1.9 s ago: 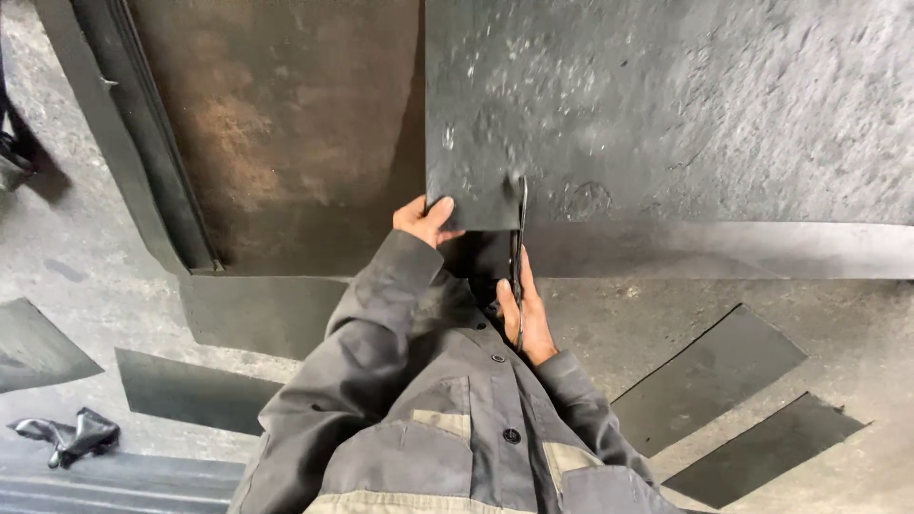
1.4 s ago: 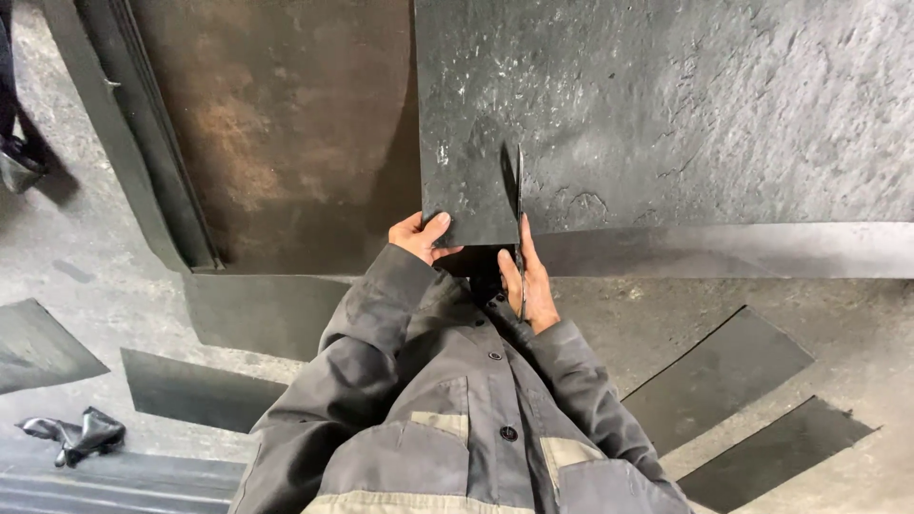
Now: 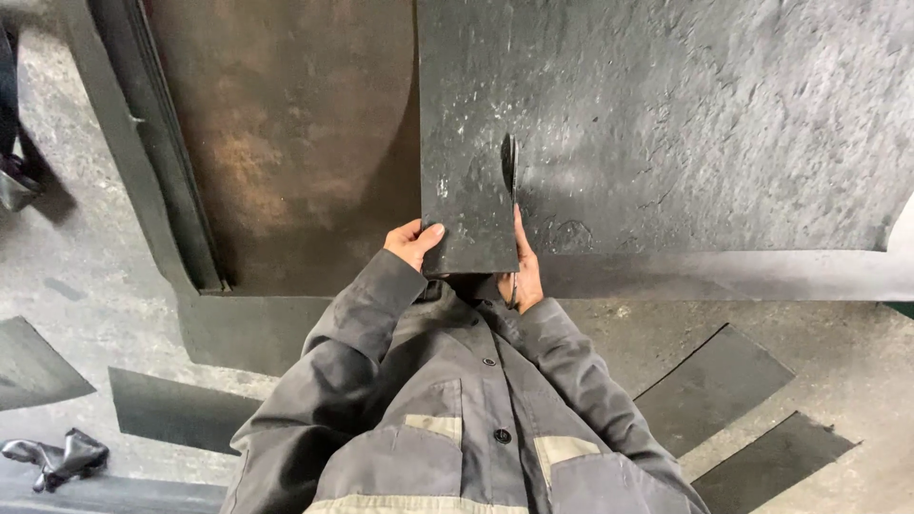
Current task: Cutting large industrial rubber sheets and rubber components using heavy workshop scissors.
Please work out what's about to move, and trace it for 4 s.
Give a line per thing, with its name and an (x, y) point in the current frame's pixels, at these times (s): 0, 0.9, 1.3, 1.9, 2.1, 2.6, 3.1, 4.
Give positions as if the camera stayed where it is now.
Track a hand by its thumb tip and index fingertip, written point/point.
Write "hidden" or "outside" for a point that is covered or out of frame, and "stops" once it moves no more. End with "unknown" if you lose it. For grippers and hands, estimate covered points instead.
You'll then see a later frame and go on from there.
large metal scissors: (514, 200) (518, 145) (515, 126) (518, 105) (517, 88) (515, 80) (524, 38) (523, 36)
large dark rubber sheet: (671, 126) (738, 50) stops
dark rubber strip: (467, 150) (469, 100) (464, 94) (465, 63) (462, 50) (457, 37) (458, 42) (453, 34)
left hand: (439, 227)/(446, 224) (437, 217)/(446, 218) (435, 217)/(444, 216) (424, 199)/(436, 201) (423, 193)/(436, 196) (417, 185)/(430, 186) (410, 184)/(426, 188) (402, 175)/(419, 176)
right hand: (492, 246)/(516, 204) (497, 197)/(520, 153) (487, 195)/(518, 145) (512, 158)/(523, 104) (503, 133)/(521, 92) (506, 129)/(518, 81) (515, 82)/(526, 38) (518, 76)/(535, 24)

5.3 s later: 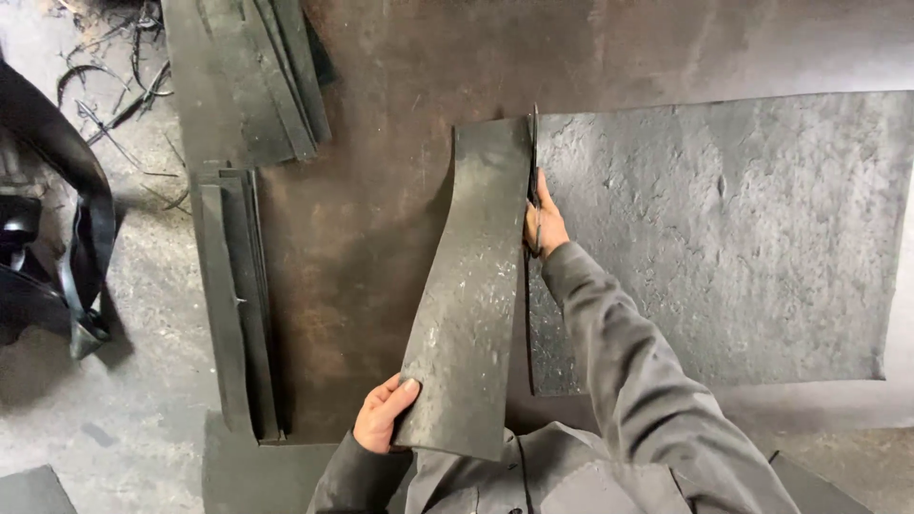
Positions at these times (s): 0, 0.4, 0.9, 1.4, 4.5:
large metal scissors: (534, 178) (523, 164) (489, 267) (547, 342) (583, 396)
large dark rubber sheet: (717, 243) (717, 243) (717, 243) (717, 243) (672, 274)
dark rubber strip: (474, 283) (462, 269) (433, 258) (402, 284) (402, 284)
left hand: (411, 382)/(431, 370) (412, 381)/(426, 371) (385, 365)/(381, 355) (411, 367)/(388, 359) (529, 327)/(539, 327)
right hand: (523, 203)/(535, 173) (517, 187)/(528, 158) (478, 284)/(487, 251) (537, 377)/(544, 344) (570, 419)/(573, 390)

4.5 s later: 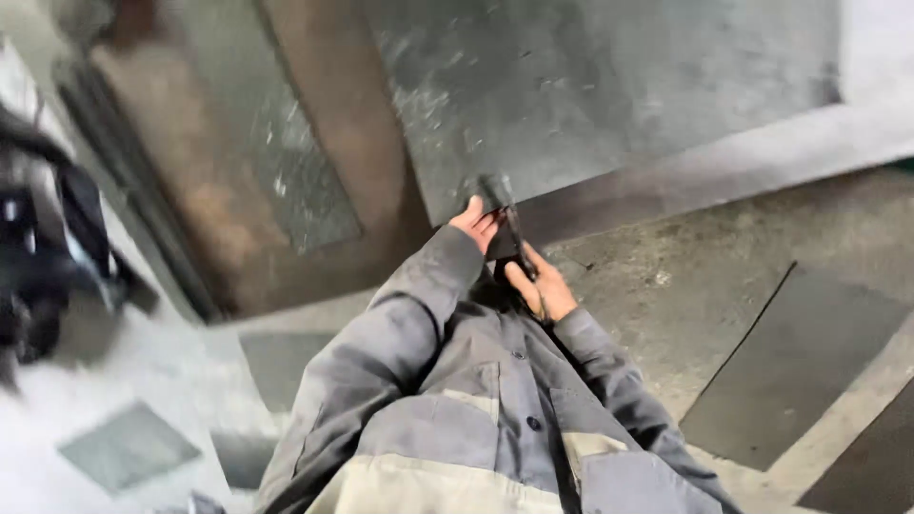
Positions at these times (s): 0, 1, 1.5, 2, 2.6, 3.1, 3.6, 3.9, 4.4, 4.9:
large metal scissors: (518, 246) (521, 235) (520, 234) (517, 235) (518, 235) (518, 233) (514, 230) (520, 232) (517, 220) (510, 192)
large dark rubber sheet: (607, 79) (606, 75) (607, 72) (608, 72) (605, 72) (606, 69) (606, 65) (608, 63) (610, 50) (612, 43)
left hand: (469, 203)/(485, 202) (469, 206)/(486, 199) (475, 207)/(491, 201) (489, 210)/(502, 207) (488, 211)/(498, 207) (488, 210)/(498, 207) (490, 209)/(498, 206) (493, 209)/(501, 207) (479, 204)/(497, 214) (483, 204)/(498, 215)
right hand: (504, 272)/(512, 245) (510, 263)/(521, 234) (511, 261)/(521, 235) (507, 262)/(518, 235) (509, 262)/(522, 235) (510, 261)/(520, 233) (510, 254)/(513, 236) (518, 256)/(519, 242) (509, 243)/(519, 207) (506, 220)/(513, 182)

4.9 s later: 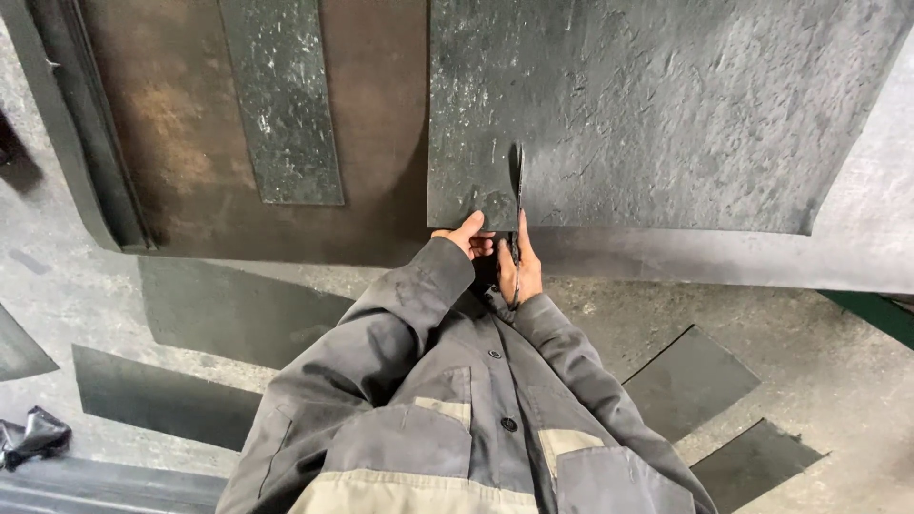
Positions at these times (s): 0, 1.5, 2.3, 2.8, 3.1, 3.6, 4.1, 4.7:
large metal scissors: (516, 218) (526, 160) (539, 104) (552, 66) (552, 64) (549, 66) (558, 12) (558, 14)
large dark rubber sheet: (643, 114) (750, 0) stops
dark rubber strip: hidden (483, 61) (493, 37) (496, 24) (499, 17) outside (499, 3) (498, 3)
left hand: (478, 215)/(487, 229) (477, 196)/(488, 211) (479, 188)/(488, 210) (474, 179)/(485, 201) (477, 179)/(488, 202) (471, 172)/(477, 192) (473, 173)/(479, 192) (466, 165)/(472, 184)
right hand: (502, 243)/(521, 209) (511, 199)/(529, 160) (520, 146)/(539, 104) (538, 111)/(548, 67) (540, 92)/(551, 51) (542, 99)/(557, 49) (549, 36)/outside (548, 40)/outside

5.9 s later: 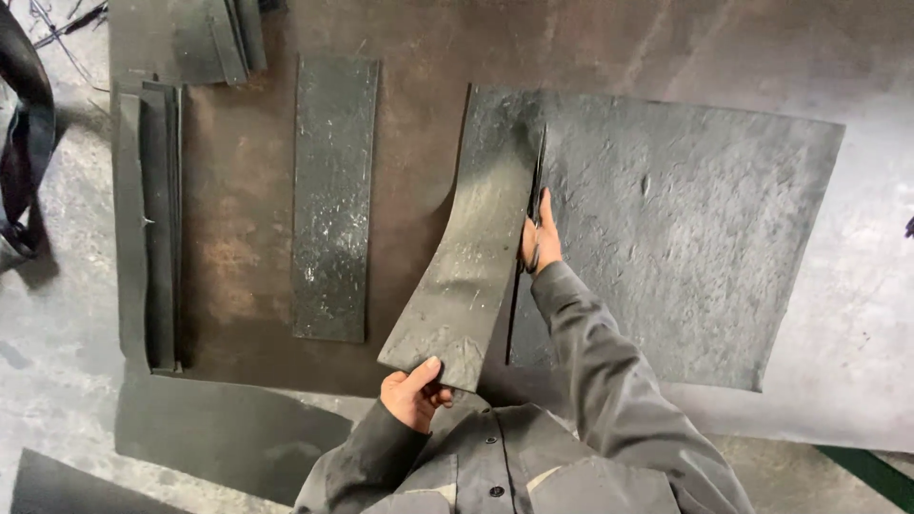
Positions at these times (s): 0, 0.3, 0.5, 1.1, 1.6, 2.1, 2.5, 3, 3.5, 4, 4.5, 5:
large metal scissors: (537, 193) (544, 165) (542, 160) (554, 173) (498, 358) (387, 295) (449, 278) (568, 413) (607, 415) (605, 379) (494, 448) (483, 424)
large dark rubber sheet: (671, 236) (671, 236) (671, 236) (671, 236) (671, 236) (671, 236) (671, 236) (671, 236) (654, 255) (602, 265) (569, 301) (564, 312)
dark rubber strip: (481, 236) (453, 229) (445, 213) (419, 264) outside (49, 499) (237, 296) (333, 343) stops
left hand: (431, 364)/(438, 375) (416, 385)/(424, 394) (417, 385)/(427, 394) (403, 372)/(400, 383) (377, 431)/(386, 424) (324, 418)/(329, 410) (360, 323)/(367, 323) (391, 336)/(384, 337) (520, 304)/(497, 296) (462, 299)/(442, 308) (436, 354)/(448, 348) (464, 363)/(470, 360)
right hand: (532, 208)/(539, 183) (531, 184)/(546, 156) (530, 183)/(541, 152) (538, 199)/(549, 186) (488, 361)/(492, 363) (365, 303)/(378, 291) (438, 292)/(450, 294) (555, 408)/(556, 405) (591, 408)/(596, 398) (582, 380)/(582, 374) (491, 468)/(499, 441) (474, 445)/(481, 420)

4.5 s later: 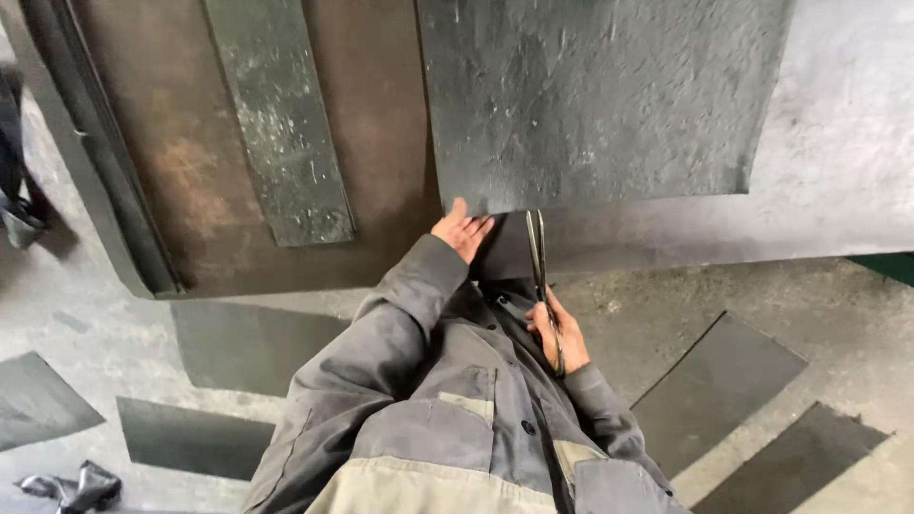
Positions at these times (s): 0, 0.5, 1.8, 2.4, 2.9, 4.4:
large metal scissors: (543, 288) (525, 263) (518, 241) (516, 239) (517, 240) (514, 249)
large dark rubber sheet: (600, 93) (597, 113) (585, 117) (584, 114) stops
left hand: (457, 200)/(471, 198) (490, 201)/(498, 204) (489, 207)/(489, 213) (488, 207)/(486, 208) (488, 208)/(490, 211) (472, 196)/(487, 210)
right hand: (542, 306)/(547, 283) (518, 283)/(523, 264) (508, 261)/(516, 242) (505, 260)/(515, 240) (508, 259)/(516, 239) (502, 257)/(508, 240)

